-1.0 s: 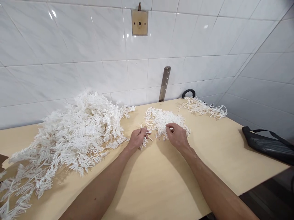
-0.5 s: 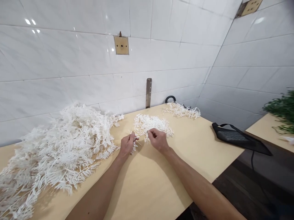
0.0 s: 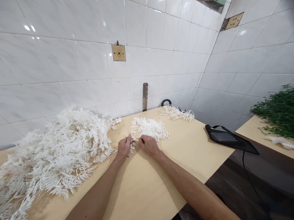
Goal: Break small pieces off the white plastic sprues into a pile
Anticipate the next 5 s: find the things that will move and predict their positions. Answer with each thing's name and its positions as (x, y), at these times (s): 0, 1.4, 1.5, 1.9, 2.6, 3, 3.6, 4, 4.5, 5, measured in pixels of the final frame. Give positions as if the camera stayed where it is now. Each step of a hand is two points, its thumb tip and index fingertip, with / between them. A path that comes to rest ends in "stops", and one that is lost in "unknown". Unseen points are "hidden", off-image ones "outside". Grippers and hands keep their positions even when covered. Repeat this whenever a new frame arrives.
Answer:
small white plastic branched sprue: (132, 144) (129, 144) (129, 144) (130, 145) (127, 137) (127, 136) (132, 136) (133, 137) (133, 142) (133, 146)
left hand: (132, 135)/(134, 143) (124, 133)/(129, 141) (124, 132)/(129, 141) (125, 134)/(128, 145) (119, 128)/(125, 141) (117, 124)/(127, 127) (132, 131)/(131, 129) (129, 136)/(131, 134) (134, 139)/(135, 137) (133, 138)/(133, 139)
right hand: (141, 139)/(141, 143) (142, 139)/(142, 144) (142, 139)/(142, 144) (142, 141)/(141, 144) (137, 149)/(132, 149) (144, 136)/(140, 136) (135, 136)/(134, 138) (138, 135)/(137, 138) (137, 136)/(137, 137) (138, 136)/(137, 140)

